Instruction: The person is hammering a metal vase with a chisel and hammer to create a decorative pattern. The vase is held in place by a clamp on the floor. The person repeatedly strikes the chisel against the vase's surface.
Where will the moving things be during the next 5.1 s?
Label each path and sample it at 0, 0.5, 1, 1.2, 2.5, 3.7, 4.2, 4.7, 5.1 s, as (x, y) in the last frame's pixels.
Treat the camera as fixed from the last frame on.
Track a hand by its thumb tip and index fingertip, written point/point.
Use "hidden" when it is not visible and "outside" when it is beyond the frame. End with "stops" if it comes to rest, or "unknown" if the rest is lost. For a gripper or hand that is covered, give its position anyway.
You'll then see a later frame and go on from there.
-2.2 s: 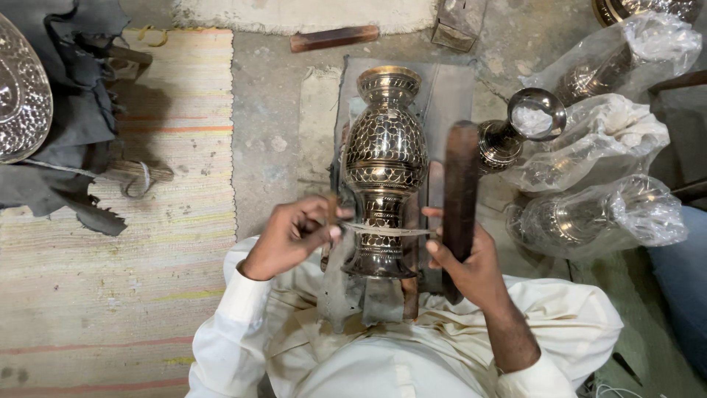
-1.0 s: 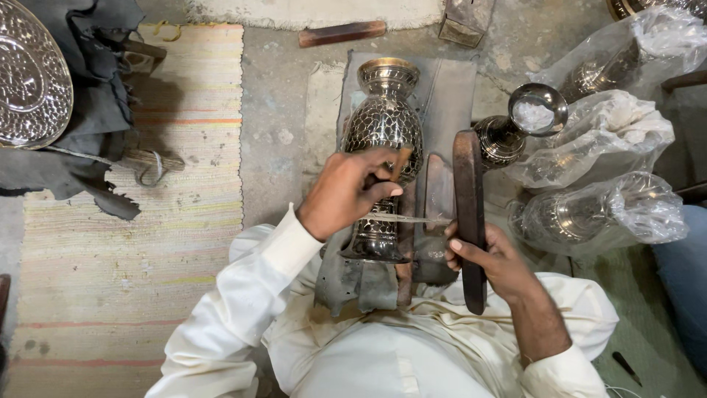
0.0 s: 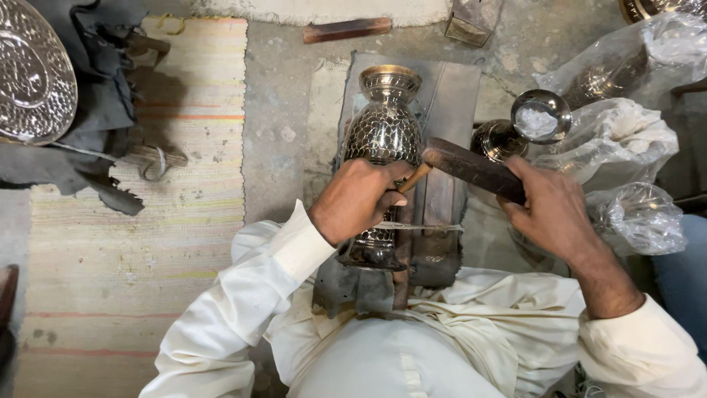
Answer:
dark wooden mallet stick: (492, 177) (494, 170) (510, 150) (523, 146) (536, 102) (516, 139) (519, 152) (525, 180) (532, 170)
small wooden-handled chisel: (413, 179) (411, 180) (416, 178) (418, 179) (411, 177) (390, 170) (434, 170) (431, 172) (429, 172)
left hand: (405, 200)/(410, 174) (404, 201)/(411, 173) (408, 201)/(415, 171) (410, 200)/(416, 170) (404, 196)/(407, 166) (391, 193)/(391, 164) (427, 185)/(442, 155) (416, 188)/(433, 163) (415, 187)/(433, 161)
right hand: (502, 196)/(509, 175) (505, 190)/(508, 167) (512, 180)/(523, 157) (519, 176)/(538, 162) (526, 152)/(541, 126) (539, 159)/(517, 122) (501, 202)/(504, 185) (534, 199)/(538, 167) (533, 194)/(544, 170)

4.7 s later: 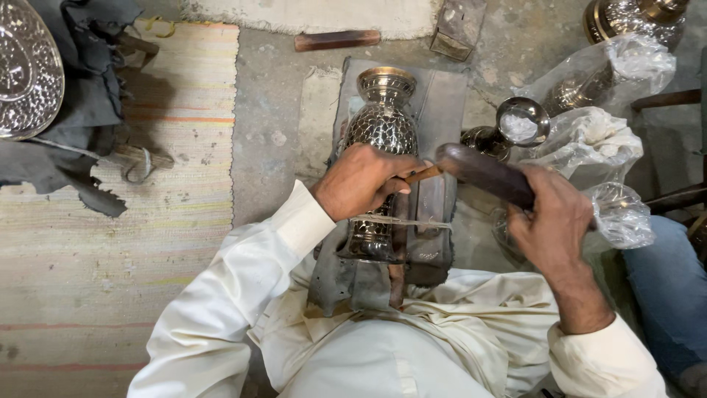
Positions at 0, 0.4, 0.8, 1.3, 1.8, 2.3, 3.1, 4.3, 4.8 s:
dark wooden mallet stick: (508, 184) (514, 174) (513, 184) (519, 170) (511, 167) (515, 168) (510, 149) (531, 153) (487, 173)
small wooden-handled chisel: (421, 175) (419, 175) (416, 175) (416, 174) (414, 174) (406, 175) (400, 173) (343, 177) (380, 131)
left hand: (406, 191)/(423, 166) (405, 189)/(423, 164) (405, 193)/(419, 165) (402, 188)/(415, 165) (400, 187)/(414, 162) (389, 184)/(406, 159) (386, 185)/(397, 160) (373, 173)/(363, 175) (388, 160)/(384, 129)
right hand: (516, 202)/(520, 171) (516, 197)/(525, 174) (520, 201)/(525, 173) (516, 191)/(532, 168) (522, 195)/(527, 162) (525, 181)/(522, 152) (528, 171)/(525, 137) (533, 168)/(514, 138) (482, 220)/(480, 198)

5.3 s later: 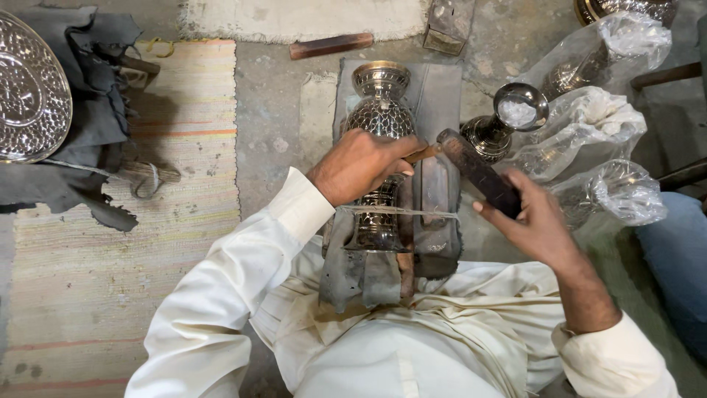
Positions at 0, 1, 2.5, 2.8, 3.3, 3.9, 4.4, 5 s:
dark wooden mallet stick: (483, 177) (523, 172) (531, 162) (525, 145) (529, 154) (517, 140) (524, 140) (519, 133)
small wooden-handled chisel: (420, 155) (415, 158) (400, 155) (403, 154) (393, 156) (396, 154) hidden hidden
left hand: (411, 173)/(416, 146) (408, 172)/(411, 147) (390, 164)/(401, 142) (383, 164)/(398, 144) (387, 167)/(392, 144) (370, 164)/(388, 142) (370, 163)/(379, 147) (374, 162)/(376, 147)
right hand: (479, 210)/(496, 190) (527, 193)/(528, 153) (534, 175)/(530, 142) (526, 165)/(532, 129) (534, 172)/(525, 134) (525, 153)/(520, 112) (535, 157)/(516, 115) (526, 138)/(503, 110)

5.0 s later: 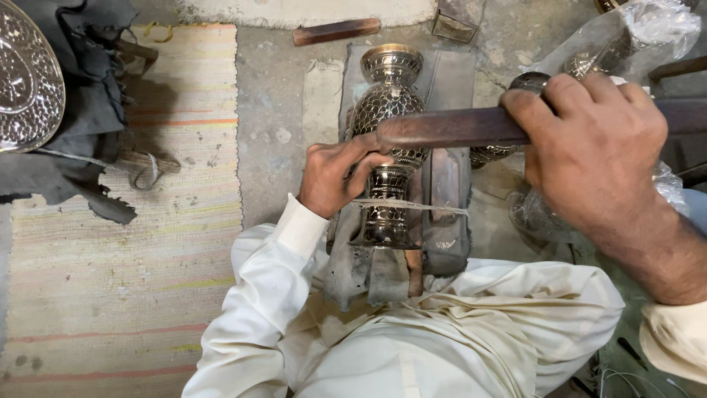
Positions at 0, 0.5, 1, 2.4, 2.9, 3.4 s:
dark wooden mallet stick: (536, 125) (528, 119) (519, 106) (508, 96) (505, 94) (410, 273)
left hand: (380, 154)/(383, 138) (363, 149)/(373, 138) (363, 152)/(370, 137) (360, 159)/(362, 155) (357, 163)/(358, 165) (297, 212)/(290, 208)
right hand: (543, 131)/(520, 101) (527, 125)/(507, 93) (515, 129)/(495, 72) (485, 102)/(466, 82) (470, 100)/(467, 85) (435, 268)/(429, 238)

